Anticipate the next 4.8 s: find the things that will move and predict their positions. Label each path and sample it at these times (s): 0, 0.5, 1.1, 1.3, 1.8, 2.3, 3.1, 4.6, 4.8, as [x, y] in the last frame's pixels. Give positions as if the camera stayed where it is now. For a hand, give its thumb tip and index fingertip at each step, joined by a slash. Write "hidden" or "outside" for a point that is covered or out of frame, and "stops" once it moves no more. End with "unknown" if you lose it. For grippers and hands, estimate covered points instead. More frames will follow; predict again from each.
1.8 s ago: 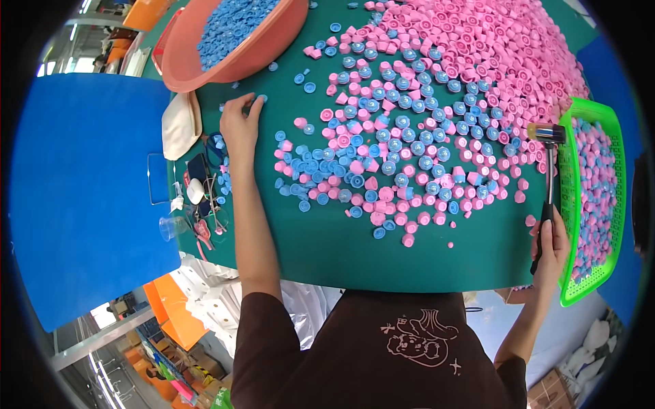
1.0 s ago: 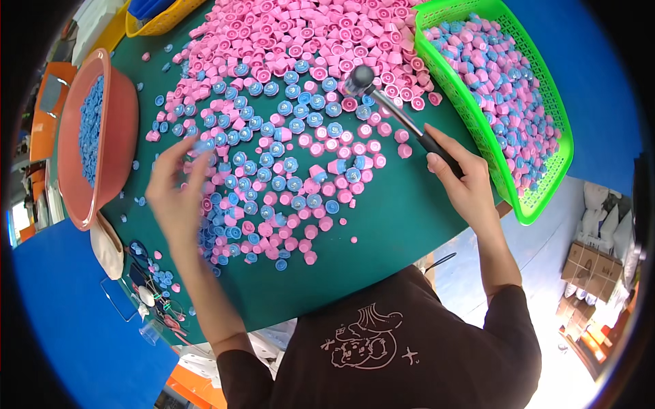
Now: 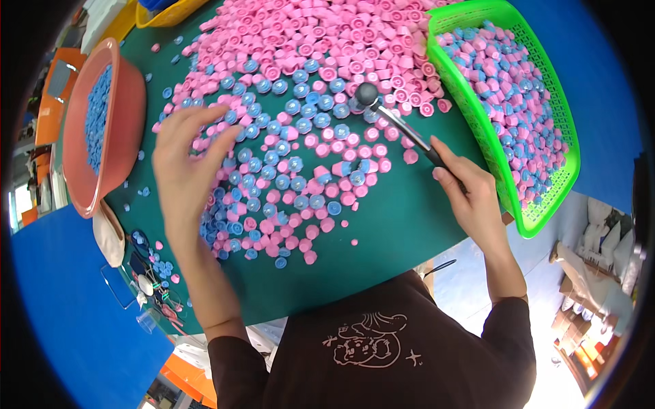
mallet with black grip: [411, 135] [428, 123] [426, 135] [423, 133] [423, 135] [461, 124] [416, 132] [415, 105] [411, 107]
small blue plastic cap: hidden [204, 189] [361, 106] [354, 107] [354, 107] hidden hidden hidden hidden
small blue plastic cap: hidden hidden hidden hidden hidden [124, 213] [151, 192] [329, 75] [331, 75]
left hand: [233, 135]/[220, 116] [204, 190]/[197, 182] [355, 116]/[354, 96] [353, 118]/[351, 97] [332, 115]/[330, 91] [135, 214]/[131, 209] [148, 193]/[146, 195] [327, 82]/[327, 66] [326, 84]/[325, 67]
right hand: [437, 175]/[434, 142] [444, 166]/[446, 134] [442, 175]/[443, 145] [441, 174]/[442, 143] [443, 177]/[445, 143] [466, 158]/[466, 127] [438, 178]/[439, 144] [436, 146]/[434, 115] [432, 145]/[430, 113]

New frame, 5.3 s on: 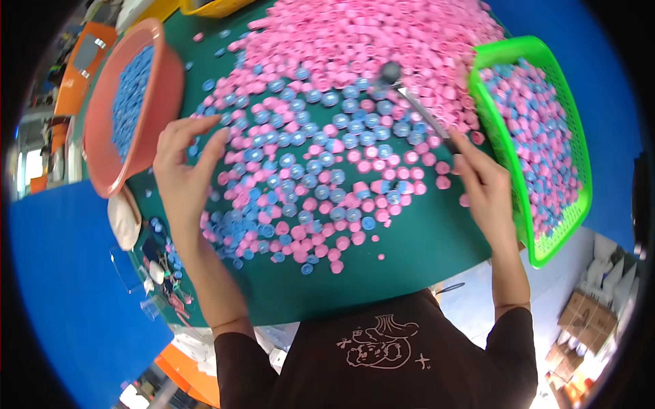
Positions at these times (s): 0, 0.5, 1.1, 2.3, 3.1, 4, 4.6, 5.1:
mallet with black grip: [429, 120] [455, 126] [459, 130] [475, 129] [461, 126] [469, 129] [457, 127] [431, 126]
small blue plastic cap: [201, 205] [201, 205] [202, 204] [335, 118] hidden hidden hidden hidden
small blue plastic cap: hidden hidden hidden hidden hidden hidden [188, 233] [309, 115]
left hand: [222, 138]/[213, 125] [167, 194]/[163, 194] [201, 196]/[197, 189] [326, 131]/[317, 110] [391, 92]/[383, 73] [197, 247]/[189, 248] [189, 234]/[181, 230] [310, 127]/[299, 108]
right hand: [460, 160]/[454, 131] [475, 158]/[470, 129] [476, 164]/[473, 136] [483, 170]/[487, 142] [475, 172]/[477, 141] [480, 162]/[481, 134] [474, 167]/[474, 138] [456, 163]/[452, 132]

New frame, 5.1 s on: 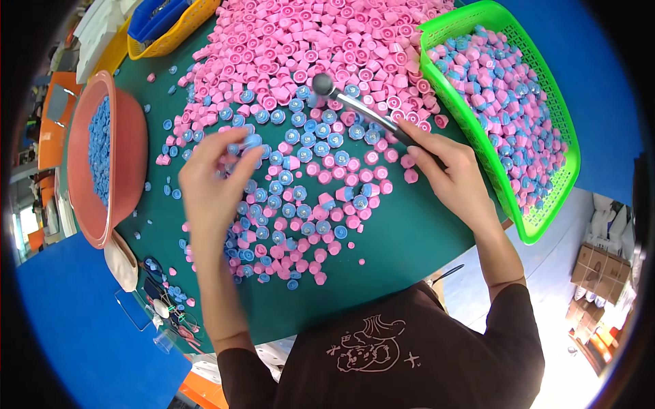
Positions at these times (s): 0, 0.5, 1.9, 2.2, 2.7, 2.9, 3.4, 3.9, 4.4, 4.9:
mallet with black grip: [381, 122] [405, 120] [437, 132] [395, 125] [412, 135] [416, 137] [393, 131] [406, 127] [403, 133] [381, 128]
small blue plastic cap: [253, 141] [329, 106] hidden hidden hidden hidden hidden hidden hidden hidden
small blue plastic cap: hidden hidden hidden hidden hidden hidden [188, 273] [326, 114] [336, 113] hidden
left hand: [256, 153]/[242, 137] [334, 113]/[325, 100] [139, 255]/[139, 254] [176, 270]/[168, 268] [178, 281]/[173, 281] [184, 275]/[179, 272] [189, 275]/[181, 272] [330, 126]/[317, 110] [341, 118]/[330, 105] [166, 220]/[157, 217]
right hand: [415, 154]/[405, 123] [430, 155]/[425, 128] [456, 164]/[450, 135] [431, 163]/[422, 134] [442, 171]/[433, 139] [446, 170]/[438, 140] [426, 160]/[417, 131] [431, 162]/[426, 131] [431, 166]/[425, 136] [427, 163]/[418, 132]

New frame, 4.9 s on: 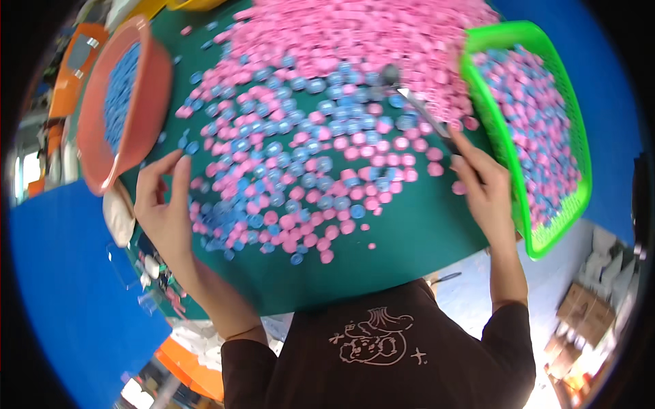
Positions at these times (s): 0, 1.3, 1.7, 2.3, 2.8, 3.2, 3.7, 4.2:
mallet with black grip: [428, 118] [432, 124] [409, 112] [487, 136] [493, 154] [489, 150] [472, 220] [451, 233]
small blue plastic cap: hidden [191, 241] [236, 151] [420, 92] [443, 109] [449, 110] [447, 109] hidden
left hand: [188, 160]/[179, 155] [194, 241]/[188, 241] [241, 159]/[227, 142] [417, 103]/[418, 87] [443, 121]/[442, 104] [414, 97]/[412, 82] [445, 113]/[442, 97] [284, 118]/[290, 113]
right hand: [464, 162]/[461, 130] [458, 162]/[454, 129] [440, 151]/[433, 119] [485, 181]/[491, 155] [489, 200]/[499, 176] [490, 197]/[496, 169] [480, 246]/[491, 229] [422, 153]/[427, 137]

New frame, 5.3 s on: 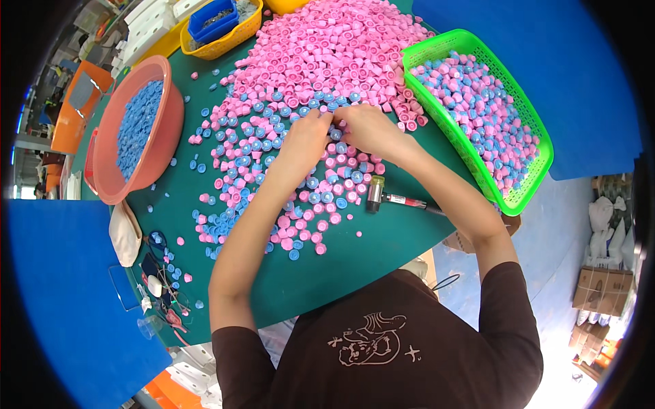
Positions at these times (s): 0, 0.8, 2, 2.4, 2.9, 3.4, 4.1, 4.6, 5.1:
handful of pink and blue caps: [334, 127] [476, 102] hidden hidden hidden hidden hidden hidden hidden
handful of pink and blue caps: hidden hidden [318, 106] [503, 89] hidden hidden hidden hidden hidden
handful of pink and blue caps: hidden hidden hidden hidden [280, 137] [284, 134] [416, 66] hidden hidden
left hand: [326, 138]/[325, 122] [470, 103]/[468, 93] [315, 116]/[314, 103] [496, 105]/[491, 84] [278, 131]/[274, 121] [287, 155]/[278, 137] [402, 91]/[393, 75] [357, 128]/[350, 120] [293, 125]/[292, 115]
right hand: [344, 136]/[336, 121] [518, 112]/[521, 98] [321, 114]/[318, 98] [500, 87]/[502, 73] [377, 114]/[366, 95] [297, 146]/[282, 129] [433, 75]/[432, 52] [397, 140]/[396, 129] [331, 130]/[334, 123]

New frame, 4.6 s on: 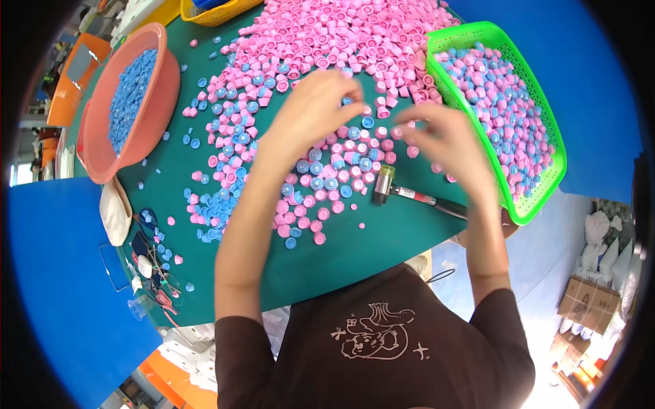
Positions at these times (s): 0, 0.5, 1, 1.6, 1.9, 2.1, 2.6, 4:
handful of pink and blue caps: hidden [304, 98] [302, 141] [293, 128] [318, 101] [446, 62] hidden hidden
handful of pink and blue caps: hidden hidden hidden hidden [316, 173] [316, 173] [316, 173] [302, 162]
left hand: [371, 109]/[364, 99] [299, 99]/[299, 88] [293, 151]/[289, 126] [294, 145]/[287, 121] [324, 116]/[317, 101] [450, 79]/[441, 70] [421, 115]/[414, 98] [300, 172]/[298, 152]
right hand: [415, 127]/[414, 115] [342, 108]/[344, 101] [331, 137]/[327, 127] [305, 138]/[303, 121] [330, 113]/[327, 94] [446, 82]/[449, 60] [449, 144]/[452, 129] [311, 175]/[297, 147]

